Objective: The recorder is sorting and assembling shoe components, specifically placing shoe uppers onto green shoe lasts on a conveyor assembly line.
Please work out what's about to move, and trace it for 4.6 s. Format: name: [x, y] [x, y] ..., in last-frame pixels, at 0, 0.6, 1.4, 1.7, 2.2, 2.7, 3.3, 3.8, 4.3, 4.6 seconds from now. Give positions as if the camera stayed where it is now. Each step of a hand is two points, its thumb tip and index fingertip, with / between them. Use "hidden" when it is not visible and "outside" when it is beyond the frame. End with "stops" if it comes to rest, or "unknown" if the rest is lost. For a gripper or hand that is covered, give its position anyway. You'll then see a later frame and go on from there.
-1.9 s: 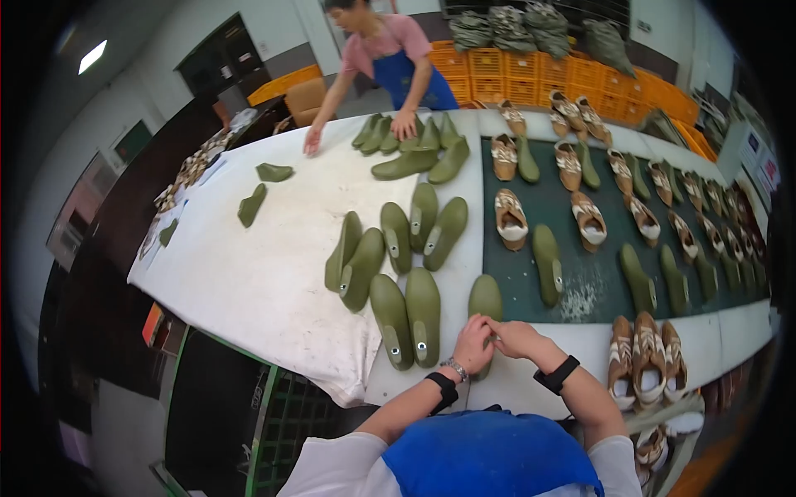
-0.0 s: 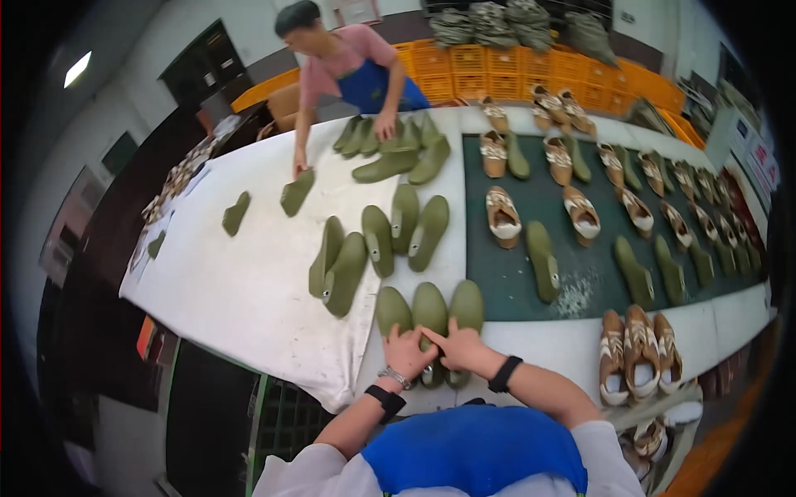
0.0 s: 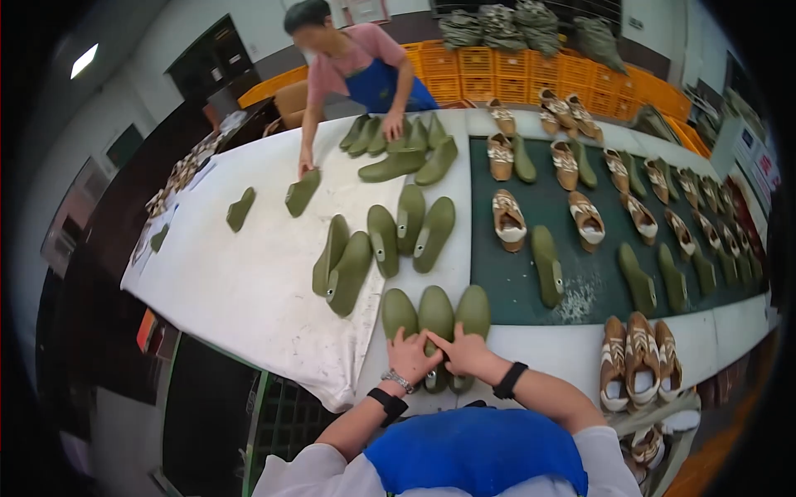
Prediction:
green shoe last: [350, 273] [350, 273] [361, 256] [357, 261] [357, 261] [357, 255] [363, 236] stops
green shoe last: [330, 255] [330, 255] [335, 247] [331, 252] [333, 251] [329, 244] [338, 231] stops
green shoe last: [302, 193] [302, 193] [302, 193] [302, 193] [302, 193] [302, 193] [302, 193] [296, 228] [357, 319] [371, 315]
left hand: [440, 352]/[427, 334] [436, 354]/[425, 338] [355, 266]/[341, 266] [329, 265]/[311, 262] [335, 265]/[318, 246] [360, 265]/[344, 261] [327, 237]/[315, 226] [293, 256]/[283, 254] [355, 360]/[340, 350] [401, 353]/[380, 327]

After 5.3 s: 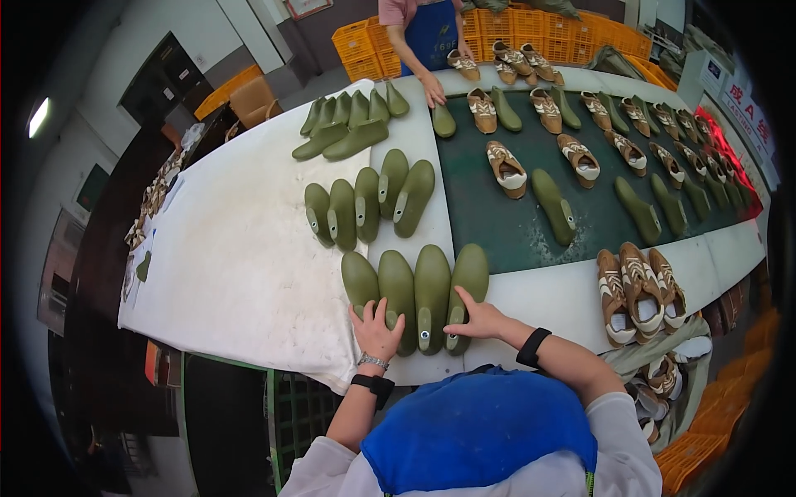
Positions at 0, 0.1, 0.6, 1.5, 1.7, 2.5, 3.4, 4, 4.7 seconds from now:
green shoe last: [466, 292] [469, 293] [497, 294] stops
green shoe last: [397, 298] [397, 298] [410, 291] [450, 306] stops
green shoe last: [361, 288] [362, 289] [395, 293] hidden hidden [397, 305] stops
brown and white shoe upper: hidden hidden hidden [659, 375] [656, 374] [523, 300] [561, 326] stops
brown and white shoe upper: hidden hidden hidden hidden hidden [652, 405] [671, 355] [580, 322] [614, 337]
brown and white shoe upper: hidden hidden hidden hidden hidden hidden hidden [661, 392] [645, 397]
left hand: [401, 318]/[384, 301] [401, 318]/[385, 301] [414, 300]/[404, 278] [580, 335]/[601, 306] [580, 337]/[603, 310] [525, 300]/[519, 294] [624, 297]/[621, 295] [542, 313]/[542, 282] [568, 292]/[571, 273]
right hand: [448, 333]/[460, 286] [455, 332]/[465, 285] [604, 349]/[602, 329] [648, 380]/[652, 378] [641, 358]/[646, 360] [642, 418]/[656, 412] [675, 396]/[697, 368] [658, 370]/[652, 368] [646, 404]/[654, 405]

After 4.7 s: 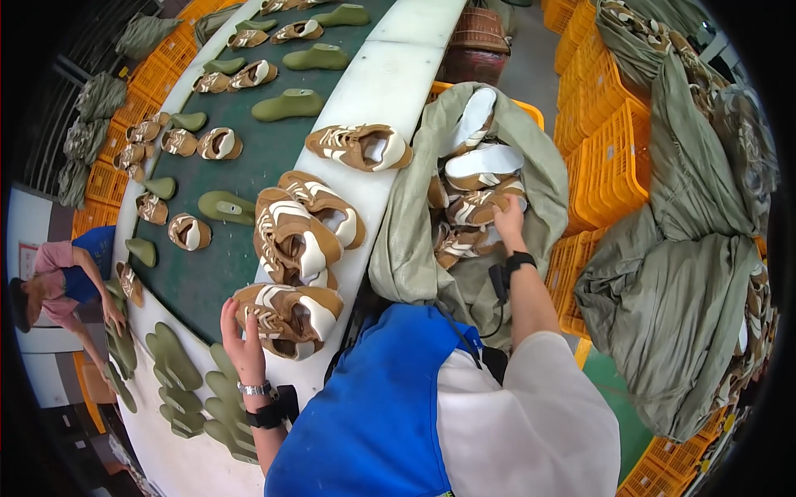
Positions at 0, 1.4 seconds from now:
brown and white shoe upper: [486, 205] [265, 288]
left hand: [249, 316]/[236, 301] [261, 321]/[261, 307]

